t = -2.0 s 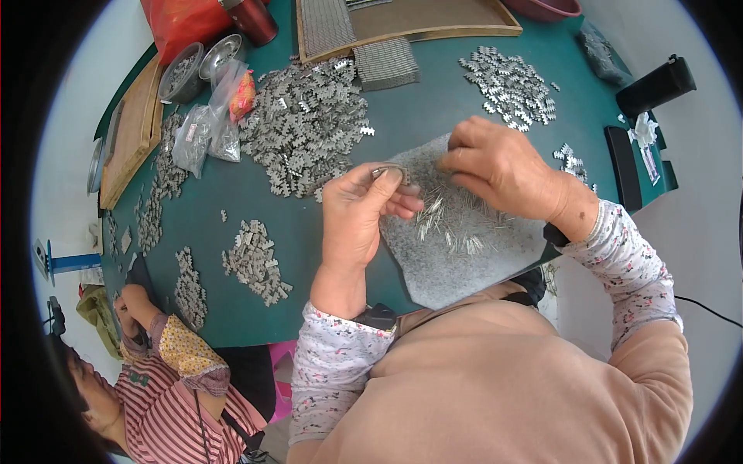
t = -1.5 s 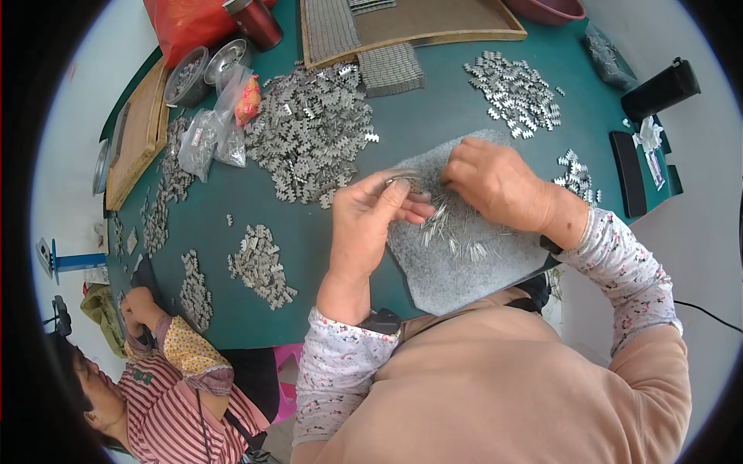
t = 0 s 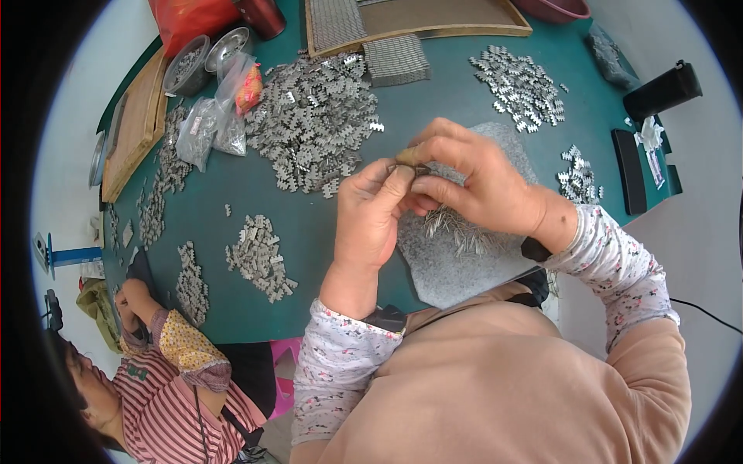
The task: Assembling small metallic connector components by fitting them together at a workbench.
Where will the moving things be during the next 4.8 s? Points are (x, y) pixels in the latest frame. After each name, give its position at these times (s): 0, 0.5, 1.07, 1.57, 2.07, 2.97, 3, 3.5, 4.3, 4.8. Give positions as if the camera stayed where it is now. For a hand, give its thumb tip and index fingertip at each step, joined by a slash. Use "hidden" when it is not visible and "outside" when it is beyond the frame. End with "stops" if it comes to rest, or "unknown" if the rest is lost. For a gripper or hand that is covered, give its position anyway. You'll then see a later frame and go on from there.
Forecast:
metal link watch band: (409, 171) (384, 164) (388, 164) (413, 174) (414, 179) (415, 173) (417, 171) (420, 177) (350, 156) (347, 162)
small metal band link: hidden hidden hidden hidden hidden hidden hidden hidden (372, 117) (413, 168)
left hand: (404, 165)/(421, 163) (385, 159)/(399, 163) (384, 165)/(401, 159) (411, 175)/(427, 173) (418, 181)/(429, 179) (401, 174)/(421, 164) (400, 174)/(421, 163) (407, 176)/(423, 167) (319, 145)/(351, 149) (359, 155)/(360, 158)
right hand: (421, 185)/(409, 157) (457, 177)/(452, 171) (446, 188)/(441, 180) (428, 161)/(419, 155) (428, 176)/(418, 162) (421, 192)/(406, 157) (421, 190)/(407, 157) (419, 193)/(409, 162) (386, 134)/(380, 122) (435, 154)/(435, 145)

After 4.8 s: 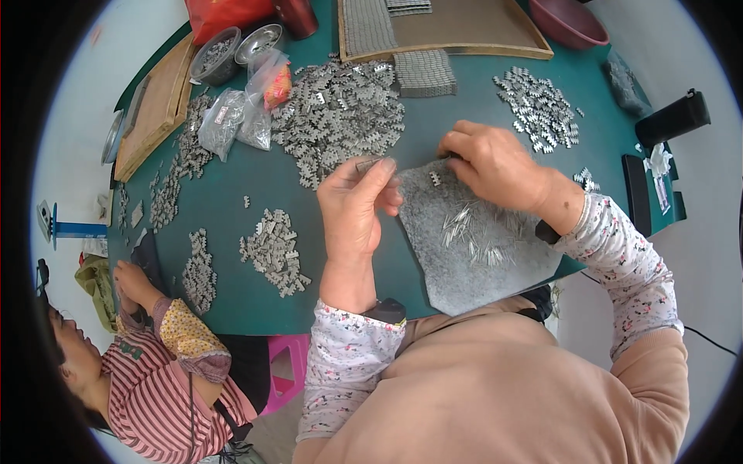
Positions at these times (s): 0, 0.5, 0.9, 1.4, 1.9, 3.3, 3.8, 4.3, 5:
metal link watch band: (375, 166) (394, 167) (405, 170) (410, 174) (399, 170) (431, 189) (430, 190) (441, 189) (396, 159)
small metal band link: (435, 179) (433, 161) (430, 165) (432, 169) hidden hidden hidden hidden hidden
left hand: (387, 160)/(387, 164) (402, 166)/(406, 164) (418, 173)/(419, 167) (425, 178)/(427, 172) (412, 172)/(416, 167) (446, 195)/(448, 189) (446, 194)/(449, 188) (444, 187)/(447, 190) (417, 163)/(416, 165)
right hand: (458, 166)/(458, 158) (440, 166)/(440, 149) (441, 170)/(438, 157) (442, 176)/(439, 165) (486, 174)/(478, 164) (464, 179)/(458, 173) (459, 185)/(457, 178) (461, 209)/(457, 183) (481, 162)/(474, 148)

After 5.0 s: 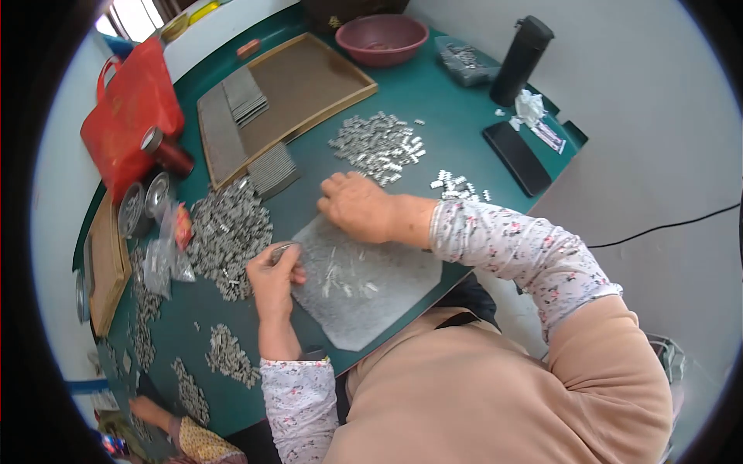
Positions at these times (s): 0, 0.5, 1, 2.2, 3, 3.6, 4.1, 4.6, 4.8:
metal link watch band: (280, 251) (293, 229) (301, 233) (308, 235) (301, 228) (302, 228) (303, 230) (312, 233) (314, 235)
small metal band link: hidden hidden hidden hidden hidden (356, 204) (361, 202) (327, 224) (330, 224)
left hand: (296, 246)/(297, 247) (310, 220)/(313, 222) (314, 227)/(318, 229) (317, 231)/(323, 232) (294, 229)/(312, 221) (275, 223)/(309, 214) (313, 227)/(318, 223) (326, 231)/(329, 227) (325, 230)/(328, 225)
right hand: (349, 218)/(338, 209) (436, 208)/(431, 190) (428, 194)/(421, 182) (408, 180)/(399, 175) (349, 153)/(346, 150) (367, 201)/(361, 200) (368, 204)/(369, 195) (340, 225)/(335, 214) (339, 231)/(336, 218)

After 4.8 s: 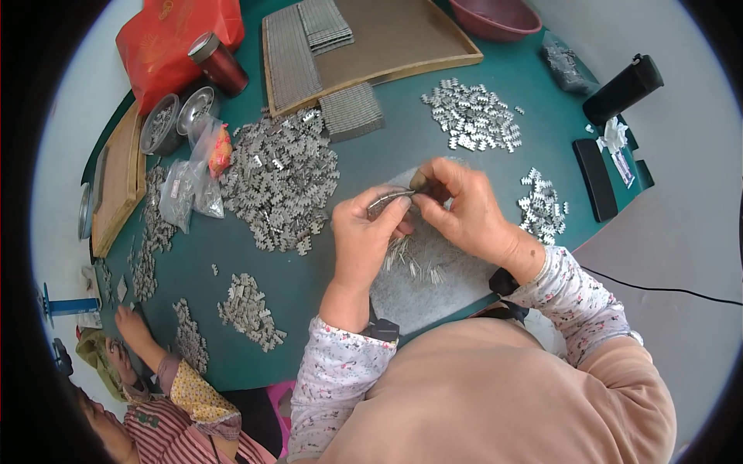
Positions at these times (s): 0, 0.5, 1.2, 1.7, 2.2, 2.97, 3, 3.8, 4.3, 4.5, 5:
metal link watch band: (389, 200) (383, 198) (377, 193) (372, 193) (377, 194) (384, 194) (381, 196) (371, 194) (394, 204) stops
small metal band link: hidden hidden (450, 141) (430, 176) (425, 173) (412, 191) (412, 191) hidden hidden hidden hidden
left hand: (405, 198)/(407, 192) (400, 197)/(404, 195) (393, 191)/(399, 190) (390, 190)/(395, 189) (398, 195)/(399, 191) (402, 197)/(404, 192) (401, 196)/(404, 193) (389, 193)/(390, 191) (411, 205)/(414, 200) stops
right hand: (423, 203)/(423, 188) (457, 145)/(460, 138) (459, 143)/(457, 135) (447, 163)/(441, 153) (434, 178)/(435, 166) (426, 190)/(422, 180) (429, 188)/(423, 180) (433, 215)/(424, 208) (435, 196)/(422, 191) (434, 198)/(424, 190) (422, 204)/(418, 186)

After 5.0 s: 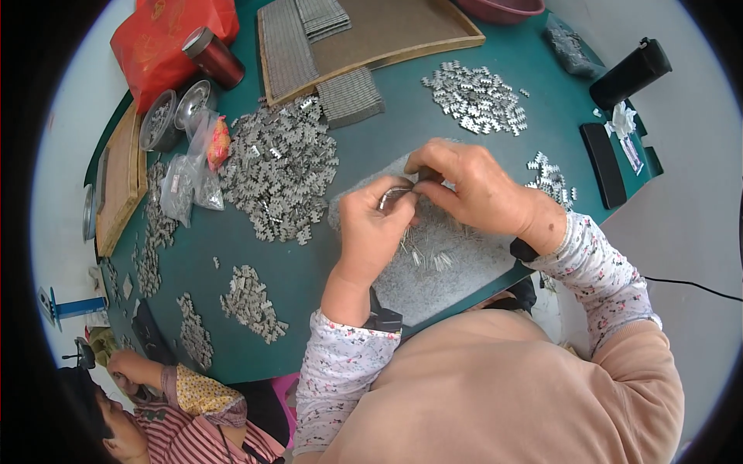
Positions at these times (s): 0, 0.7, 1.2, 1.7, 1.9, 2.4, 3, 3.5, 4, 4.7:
metal link watch band: (394, 193) (383, 189) (356, 180) (367, 180) (369, 182) (370, 182) (370, 181) (385, 186) (396, 194) (398, 197)
left hand: (413, 195)/(416, 189) (402, 185)/(407, 183) (371, 175)/(377, 173) (380, 180)/(387, 178) (383, 180)/(389, 181) (384, 180)/(391, 182) (384, 180)/(390, 180) (398, 187)/(403, 184) (413, 196)/(421, 193) (414, 202)/(423, 194)
right hand: (423, 190)/(419, 171) (422, 197)/(414, 177) (431, 214)/(433, 207) (442, 203)/(439, 191) (450, 195)/(444, 182) (424, 205)/(421, 196) (424, 206)/(422, 198) (436, 177)/(424, 169) (430, 182)/(421, 173) (433, 204)/(424, 180)

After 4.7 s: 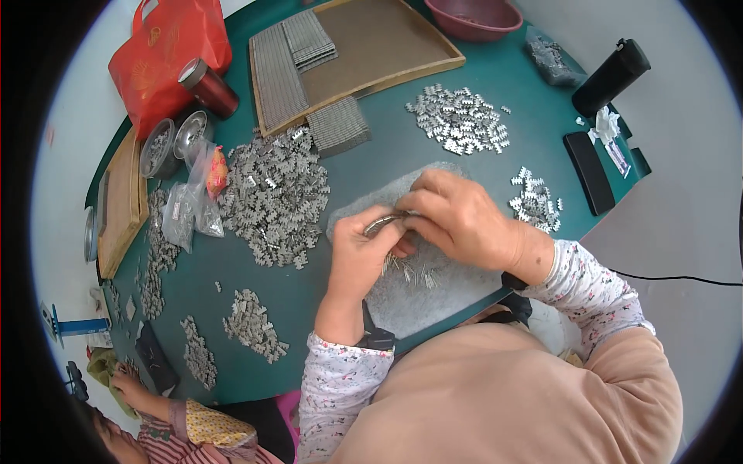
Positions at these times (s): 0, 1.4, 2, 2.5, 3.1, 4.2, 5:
metal link watch band: (387, 219) (372, 208) (377, 204) (365, 210) (377, 212) (370, 211) (388, 223)
small metal band link: hidden hidden (476, 152) (453, 178) (410, 206) hidden hidden
left hand: (403, 224)/(411, 215) (372, 197)/(392, 208) (351, 191)/(390, 202) (389, 206)/(388, 204) (403, 211)/(402, 205) (396, 209)/(398, 204) (405, 220)/(405, 215)
right hand: (419, 225)/(409, 203) (484, 148)/(485, 141) (486, 157)/(484, 150) (468, 185)/(463, 174) (424, 214)/(420, 197) (431, 205)/(429, 197) (416, 218)/(409, 202)

